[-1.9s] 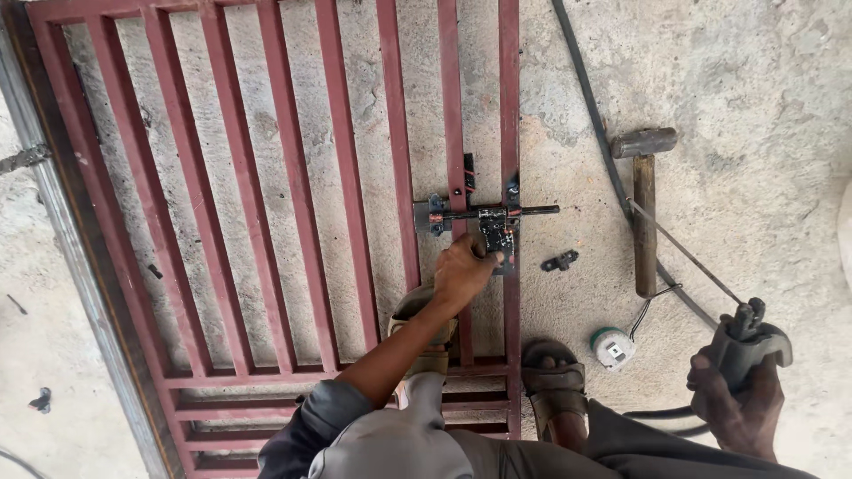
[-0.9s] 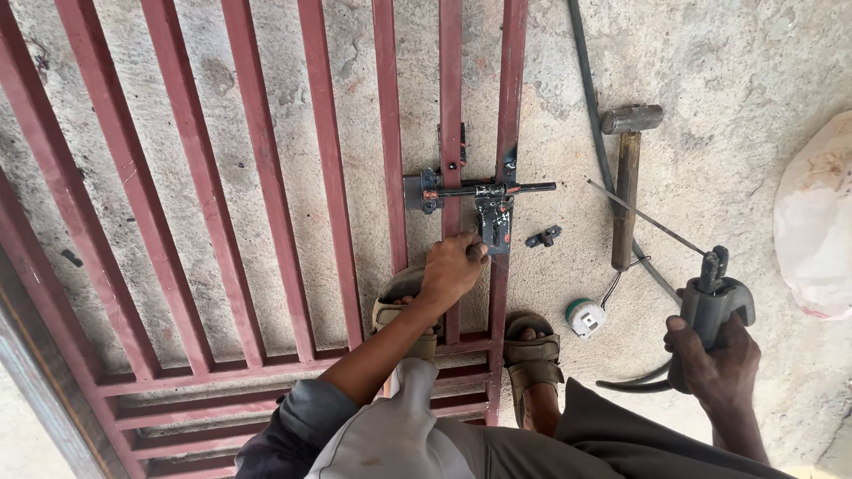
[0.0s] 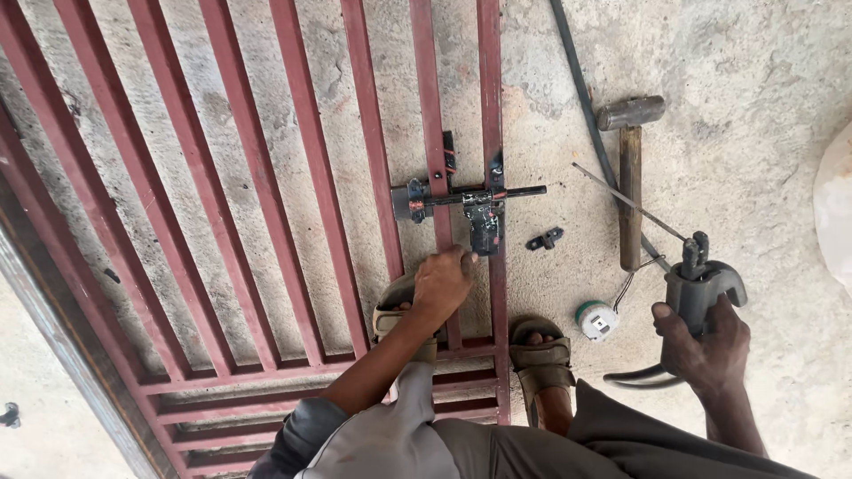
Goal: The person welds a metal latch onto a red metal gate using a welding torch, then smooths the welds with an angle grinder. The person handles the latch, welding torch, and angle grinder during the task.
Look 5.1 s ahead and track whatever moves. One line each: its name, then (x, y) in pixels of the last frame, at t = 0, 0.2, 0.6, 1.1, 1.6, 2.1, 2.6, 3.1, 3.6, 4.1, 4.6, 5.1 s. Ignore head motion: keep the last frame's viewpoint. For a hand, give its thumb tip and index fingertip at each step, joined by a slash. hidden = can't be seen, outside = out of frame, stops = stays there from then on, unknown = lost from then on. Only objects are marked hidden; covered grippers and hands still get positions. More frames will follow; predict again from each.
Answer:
black welding electrode holder with rod: (695, 299) (695, 297) (697, 305) (635, 285) (627, 281) (628, 280) (629, 282) (629, 282) (631, 282) (611, 306) stops
left hand: (476, 257)/(467, 260) (472, 251)/(471, 257) (484, 237)/(480, 246) (465, 187)/(460, 178) (444, 290)/(434, 302) (434, 280)/(431, 294) stops
right hand: (660, 306)/(685, 294) (657, 310)/(654, 300) (666, 319)/(684, 304) (611, 316)/(657, 318) (603, 309)/(646, 308) (603, 311)/(649, 311) (605, 312)/(649, 312) (607, 314)/(648, 313) (607, 312)/(646, 310) (590, 330)/(629, 309) stops

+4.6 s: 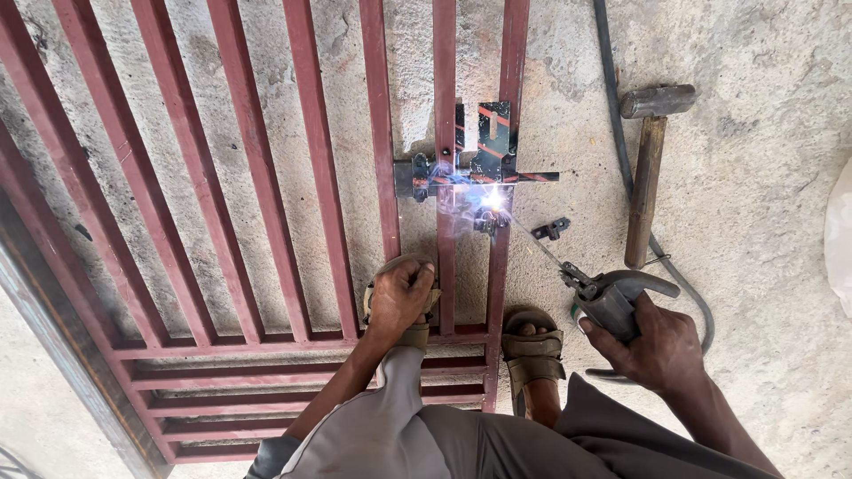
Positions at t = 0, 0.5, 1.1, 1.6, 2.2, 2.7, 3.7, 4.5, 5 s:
black welding electrode holder with rod: (611, 305) (611, 304) (609, 328) (606, 328) (606, 324) (618, 342) (569, 344) (571, 344) (579, 343)
right hand: (588, 331)/(629, 317) (587, 330)/(631, 319) (588, 354)/(633, 345) (584, 354)/(629, 342) (586, 350)/(629, 342) (591, 360)/(624, 345) (548, 361)/(580, 351) (549, 363)/(583, 352) (553, 359)/(587, 345)

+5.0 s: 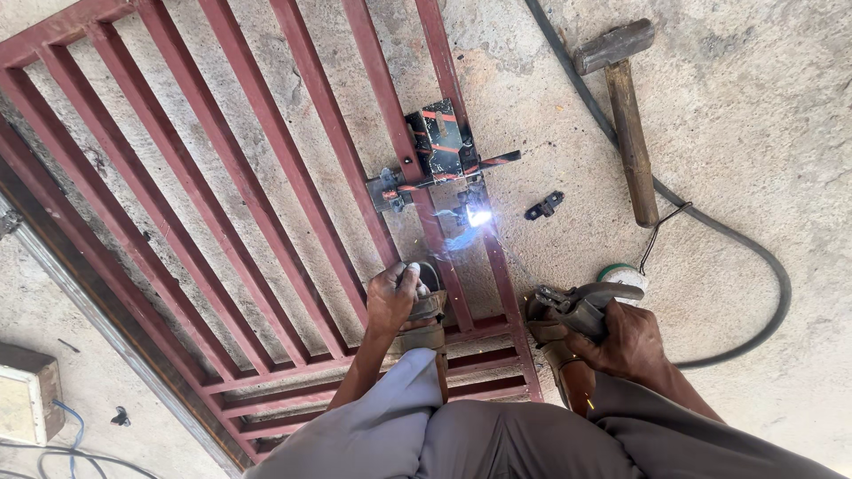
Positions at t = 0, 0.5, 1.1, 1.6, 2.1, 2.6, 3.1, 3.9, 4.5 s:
black welding electrode holder with rod: (590, 311) (745, 261) (588, 260) (531, 278) (502, 270) (427, 303) stops
left hand: (415, 266)/(420, 280) (415, 257)/(418, 271) (371, 263)/(375, 274) (332, 211)/(327, 215) (236, 316)/(202, 324) (225, 331)/(208, 328) (232, 327)/(211, 329) stops
right hand: (564, 332)/(599, 312) (690, 265)/(743, 263) (570, 284)/(581, 270) (508, 302)/(543, 281) (502, 318)/(538, 287) (418, 333)/(446, 320) (421, 338)/(444, 323) (415, 336)/(437, 318) (417, 333)/(443, 316)

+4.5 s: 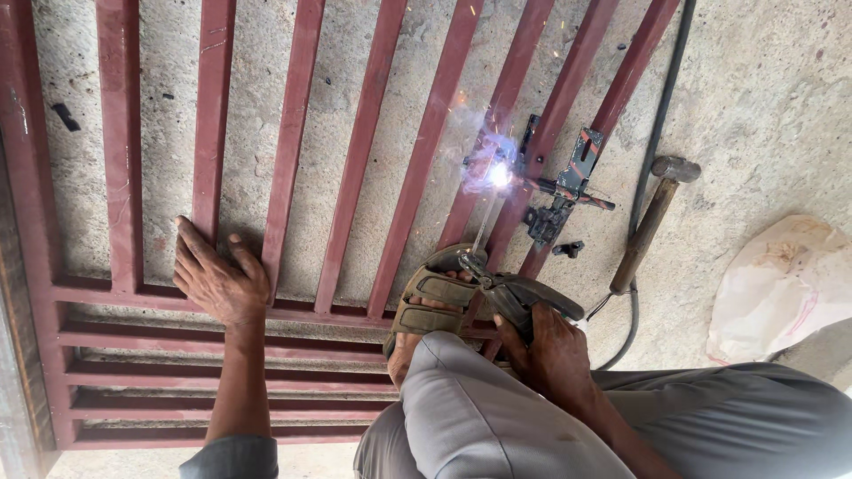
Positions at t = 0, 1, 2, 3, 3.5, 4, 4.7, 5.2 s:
black welding electrode holder with rod: (514, 302) (512, 301) (552, 331) (544, 313) stops
right hand: (499, 325)/(530, 318) (498, 325)/(528, 319) (559, 322)/(527, 332) (549, 303)/(516, 318) stops

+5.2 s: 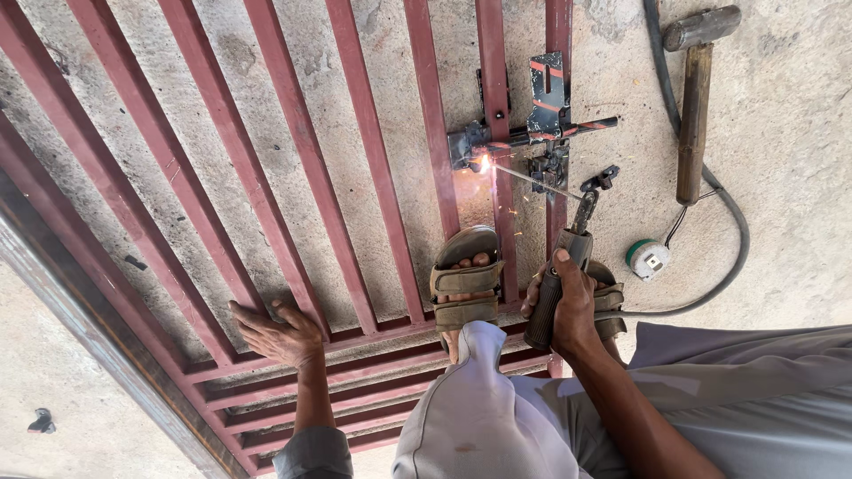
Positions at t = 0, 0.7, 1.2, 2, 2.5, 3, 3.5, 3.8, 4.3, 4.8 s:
black welding electrode holder with rod: (566, 266) (498, 257) (507, 244) (509, 243) (508, 242) (508, 243) (509, 243) (508, 244) (602, 211) (576, 219)
right hand: (563, 254)/(541, 280) (482, 283)/(519, 264) (487, 263)/(526, 257) (488, 263)/(526, 256) (490, 265)/(527, 253) (486, 265)/(524, 254) (490, 267)/(528, 254) (489, 268)/(527, 252) (593, 210)/(577, 218) (577, 208)/(556, 229)

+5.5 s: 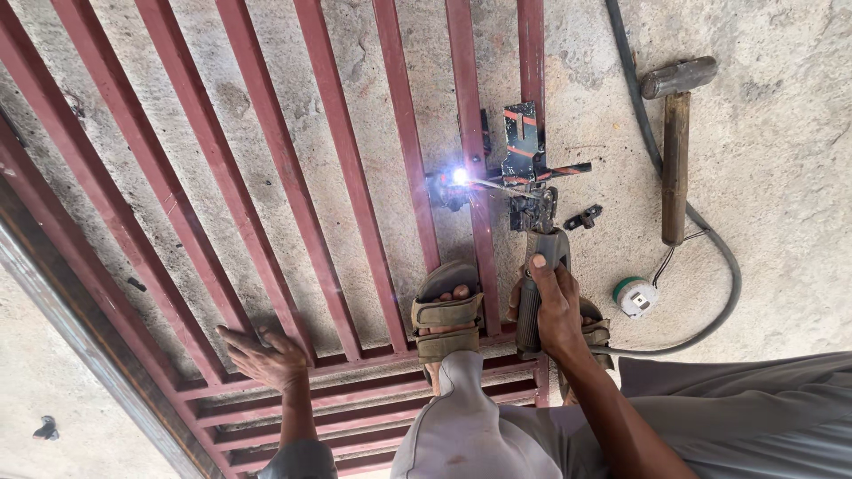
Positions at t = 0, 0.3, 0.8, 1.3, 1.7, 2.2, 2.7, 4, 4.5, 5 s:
black welding electrode holder with rod: (543, 266) (543, 266) (545, 265) (514, 268) (511, 258) (505, 257) stops
right hand: (540, 259)/(524, 277) (539, 259)/(525, 279) (541, 259)/(524, 277) (482, 288)/(516, 276) (480, 270)/(510, 264) (473, 272)/(507, 258) (477, 275)/(465, 268) (472, 277)/(495, 252) (474, 276)/(487, 259) (479, 276)/(481, 262)

